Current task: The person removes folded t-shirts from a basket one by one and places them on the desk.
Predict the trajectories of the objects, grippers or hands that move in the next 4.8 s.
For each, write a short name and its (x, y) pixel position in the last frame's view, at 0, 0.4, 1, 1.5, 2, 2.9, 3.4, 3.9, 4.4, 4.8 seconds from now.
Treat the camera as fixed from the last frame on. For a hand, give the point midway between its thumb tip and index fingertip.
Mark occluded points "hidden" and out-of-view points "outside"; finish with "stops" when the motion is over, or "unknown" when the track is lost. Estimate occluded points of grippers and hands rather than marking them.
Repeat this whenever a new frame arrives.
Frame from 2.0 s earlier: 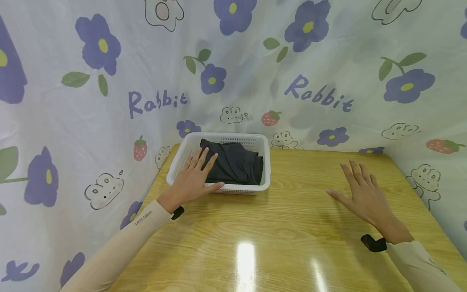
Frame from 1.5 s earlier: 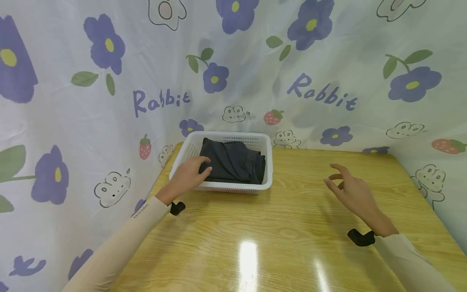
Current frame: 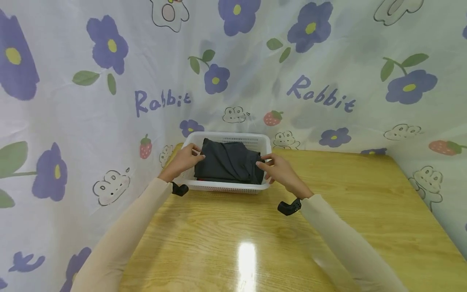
dark gray folded t-shirt: (230, 162) (229, 162) (227, 162) (225, 162) (225, 162) (225, 160) (229, 159) (234, 158) (244, 158) (253, 158)
left hand: (194, 154) (194, 153) (195, 154) (198, 151) (203, 157) (201, 156) (203, 153) (208, 153) (216, 152) (223, 152)
right hand: (251, 161) (240, 162) (244, 160) (236, 159) (232, 159) (232, 161) (237, 158) (243, 156) (253, 155) (262, 154)

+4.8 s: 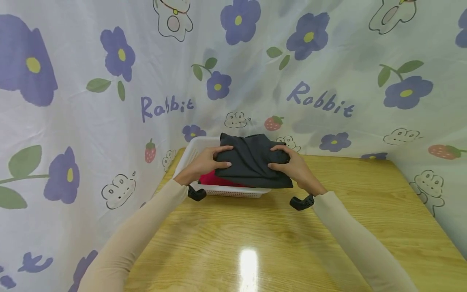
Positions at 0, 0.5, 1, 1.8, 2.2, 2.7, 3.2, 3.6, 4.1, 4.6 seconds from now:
dark gray folded t-shirt: (253, 161) (265, 161) (279, 161) (305, 164) (318, 167) (334, 173) (342, 178) stops
left hand: (224, 156) (235, 156) (248, 156) (275, 157) (288, 161) (305, 166) (315, 172) (318, 175) (316, 175) (314, 179)
right hand: (263, 158) (276, 157) (290, 158) (317, 162) (330, 166) (345, 171) (354, 177) stops

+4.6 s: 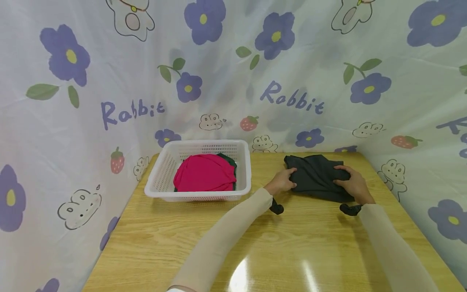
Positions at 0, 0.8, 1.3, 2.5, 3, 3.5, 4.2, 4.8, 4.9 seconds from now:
left hand: (291, 177) (290, 180) (291, 176) (239, 166) (218, 163) (199, 161) (178, 158) (178, 164) (179, 165)
right hand: (328, 174) (334, 173) (324, 167) (276, 161) (259, 160) (242, 162) (220, 167) (214, 171) (213, 171)

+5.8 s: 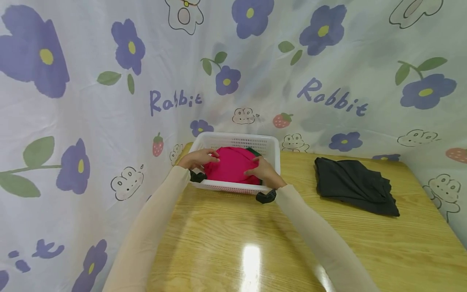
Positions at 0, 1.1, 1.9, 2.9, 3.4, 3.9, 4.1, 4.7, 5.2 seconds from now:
magenta folded t-shirt: (232, 165) (232, 165) (232, 164) (243, 162) (255, 163) (271, 168) (277, 170) (300, 176) (314, 184)
left hand: (211, 160) (211, 164) (213, 166) (220, 159) (231, 161) (243, 164) (249, 166) (268, 172) (283, 180)
right hand: (240, 168) (237, 167) (235, 166) (249, 158) (263, 159) (277, 163) (283, 165) (304, 172) (319, 181)

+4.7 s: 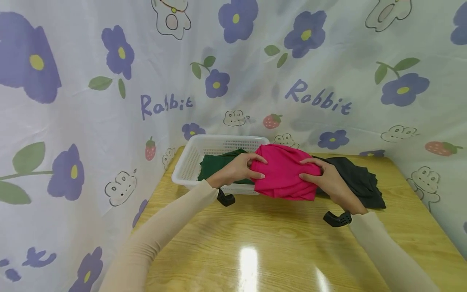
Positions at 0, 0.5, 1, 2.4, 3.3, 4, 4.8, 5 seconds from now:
magenta folded t-shirt: (287, 172) (300, 179) (312, 191) (313, 214) stops
left hand: (258, 171) (273, 178) (285, 190) (288, 216) (284, 222) (281, 213) (268, 186) (260, 179)
right hand: (293, 169) (308, 177) (320, 189) (320, 212) (320, 215) (327, 208) (312, 192) (304, 189)

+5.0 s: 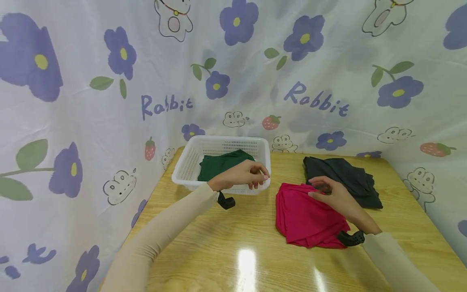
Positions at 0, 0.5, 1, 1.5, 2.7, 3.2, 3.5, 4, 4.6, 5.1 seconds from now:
left hand: (260, 179) (241, 163) (222, 154) (210, 152) (208, 160) (206, 164) (207, 164) (207, 166) (206, 160) (210, 157)
right hand: (303, 189) (283, 175) (262, 165) (243, 162) (233, 167) (232, 171) (232, 170) (231, 170) (232, 162) (239, 159)

